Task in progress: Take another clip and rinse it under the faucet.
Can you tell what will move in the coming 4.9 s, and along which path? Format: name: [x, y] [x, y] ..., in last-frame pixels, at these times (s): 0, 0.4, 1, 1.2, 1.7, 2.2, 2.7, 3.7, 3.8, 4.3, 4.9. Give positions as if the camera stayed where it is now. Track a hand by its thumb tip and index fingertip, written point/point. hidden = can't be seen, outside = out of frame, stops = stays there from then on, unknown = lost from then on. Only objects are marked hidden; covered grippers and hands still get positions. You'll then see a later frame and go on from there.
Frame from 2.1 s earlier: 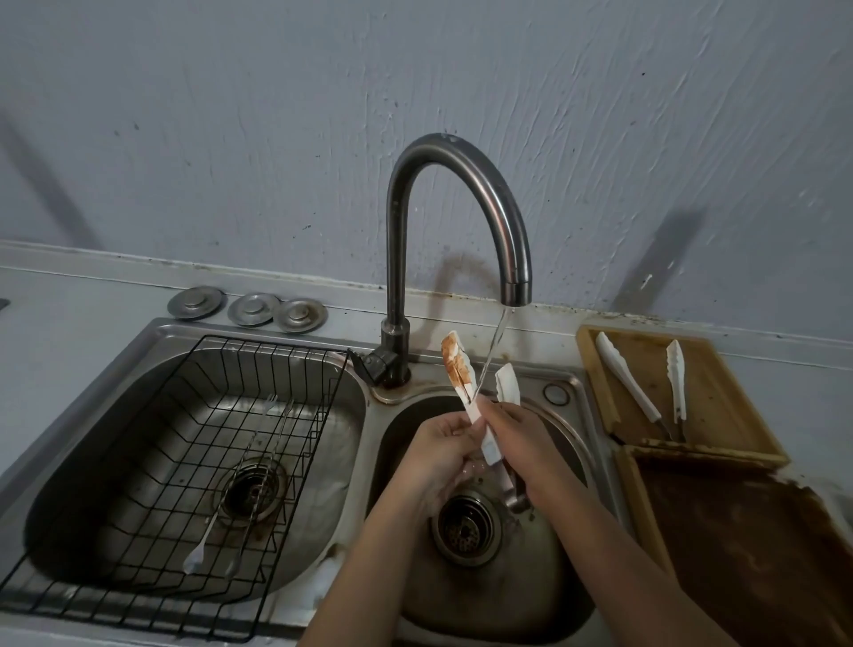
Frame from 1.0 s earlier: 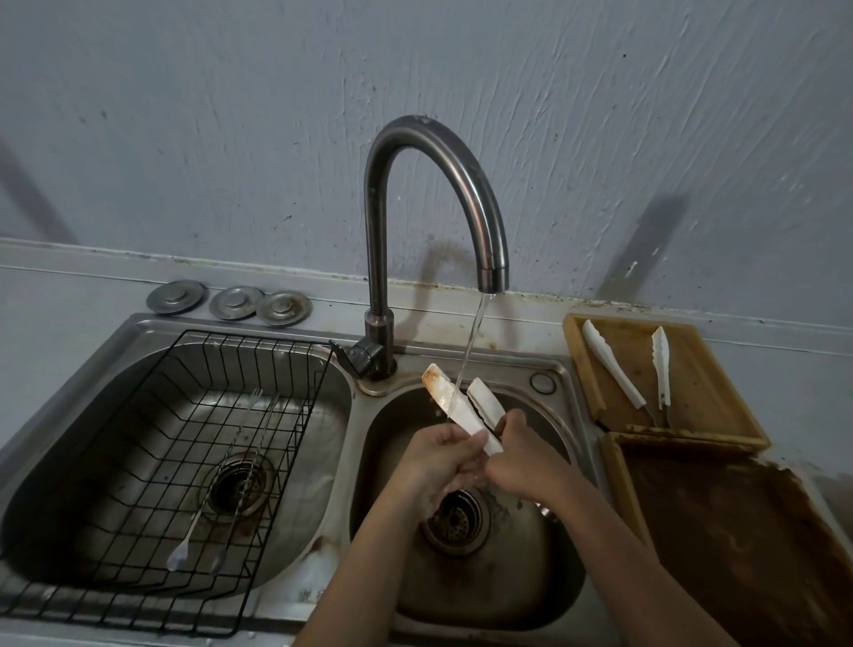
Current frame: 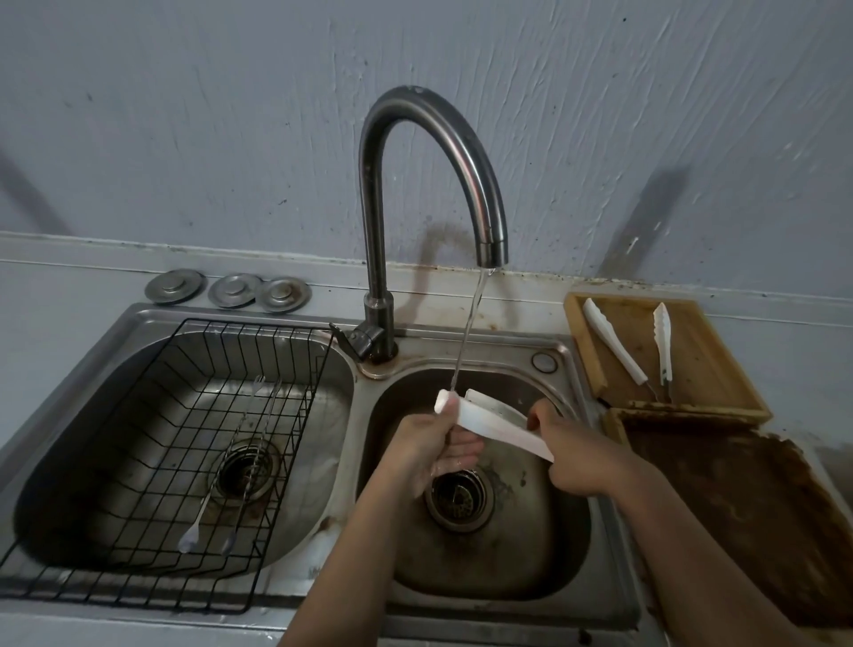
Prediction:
white plastic tongs with metal hinge: [530, 438] [531, 427] [515, 391] [512, 399] [527, 410] [523, 402] [512, 398] [453, 415] [458, 417] [482, 423] [504, 419]
left hand: [455, 397]/[473, 429] [435, 380]/[465, 420] [457, 368]/[467, 386] [453, 386]/[444, 374] [428, 379]/[448, 380] [438, 366]/[450, 375] [463, 373]/[450, 374] [455, 410]/[463, 405] [457, 409]/[465, 406] [467, 403]/[477, 412] [426, 377]/[468, 402]
right hand: [544, 471]/[521, 424] [546, 461]/[520, 407] [522, 409]/[518, 363] [487, 438]/[522, 373] [522, 402]/[528, 390] [525, 393]/[522, 383] [510, 402]/[514, 378] [445, 372]/[453, 411] [449, 368]/[457, 409] [482, 401]/[483, 423] [497, 393]/[514, 419]

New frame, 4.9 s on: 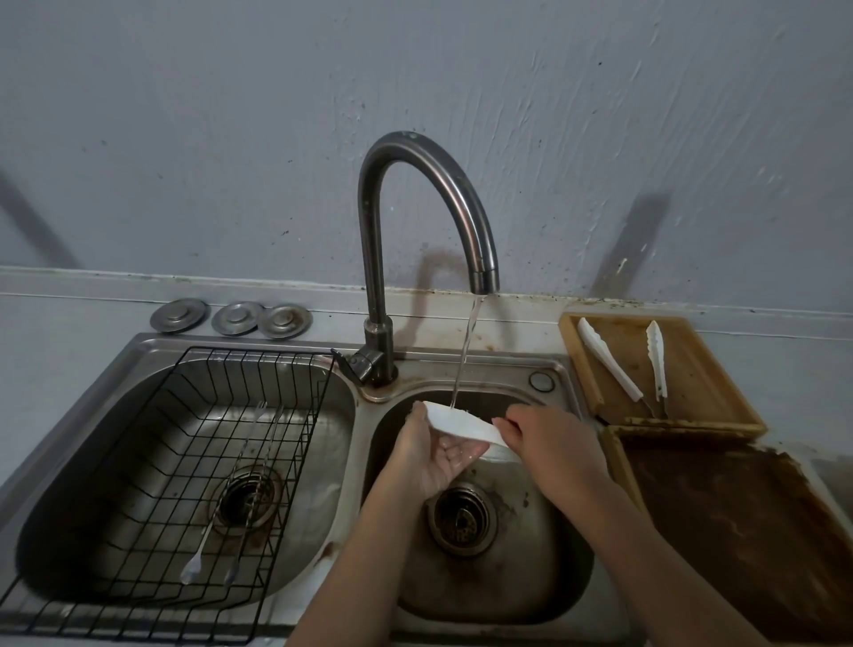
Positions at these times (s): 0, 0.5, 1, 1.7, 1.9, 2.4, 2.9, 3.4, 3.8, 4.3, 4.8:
white plastic tongs with metal hinge: [504, 439] [505, 435] [513, 419] [520, 398] [515, 398] [516, 409] [482, 421] [488, 420] [490, 426] [455, 391] [461, 389]
left hand: [426, 399]/[468, 423] [422, 397]/[469, 422] [434, 388]/[445, 396] [422, 376]/[433, 365] [422, 388]/[424, 366] [428, 393]/[435, 377] [445, 359]/[452, 350] [474, 373]/[484, 393] [426, 396]/[434, 391] [440, 415]/[463, 412] [443, 415]/[468, 410]
right hand: [495, 413]/[513, 439] [501, 415]/[521, 441] [504, 423]/[520, 423] [534, 397]/[536, 409] [527, 404]/[532, 410] [522, 411]/[530, 422] [496, 404]/[495, 460] [505, 408]/[490, 440] [474, 402]/[474, 411] [438, 333]/[443, 340] [458, 344]/[467, 342]

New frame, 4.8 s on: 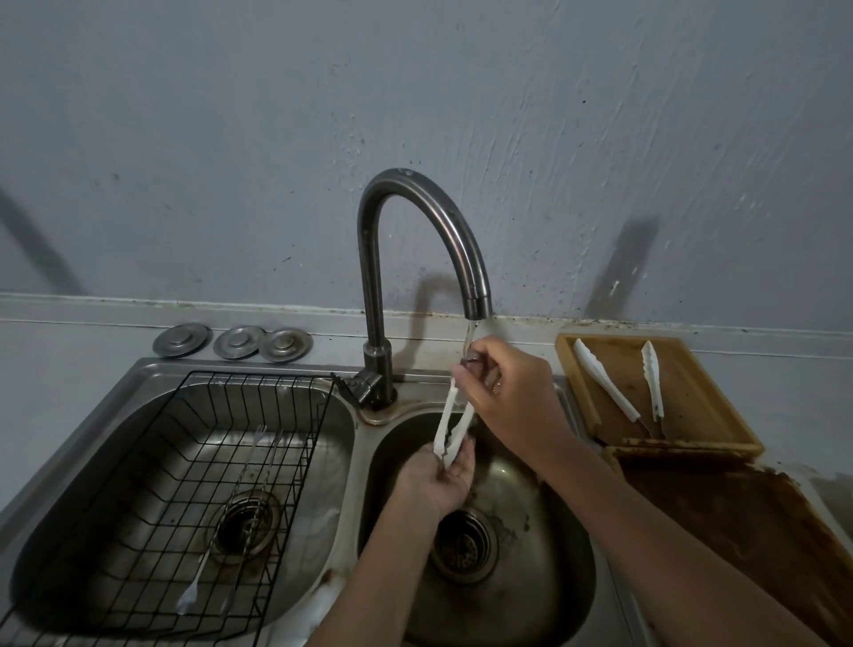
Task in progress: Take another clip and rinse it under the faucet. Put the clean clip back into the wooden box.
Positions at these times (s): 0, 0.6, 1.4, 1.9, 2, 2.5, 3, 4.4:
white plastic tongs with metal hinge: [458, 411] [465, 440] [481, 476] [498, 416] [507, 393] [476, 455] [465, 496] [646, 375]
left hand: [441, 437]/[467, 431] [433, 396]/[443, 397] [349, 381]/[341, 388] [353, 376]/[339, 371] [354, 378]/[339, 373] [355, 384]/[338, 374] [358, 381]/[339, 375] [584, 415]/[603, 406]
right hand: [454, 367]/[463, 365] [460, 434]/[474, 463] [472, 424]/[457, 478] [501, 378]/[474, 425] [518, 370]/[481, 408] [458, 442]/[480, 457] [438, 474]/[464, 478] [624, 375]/[654, 360]

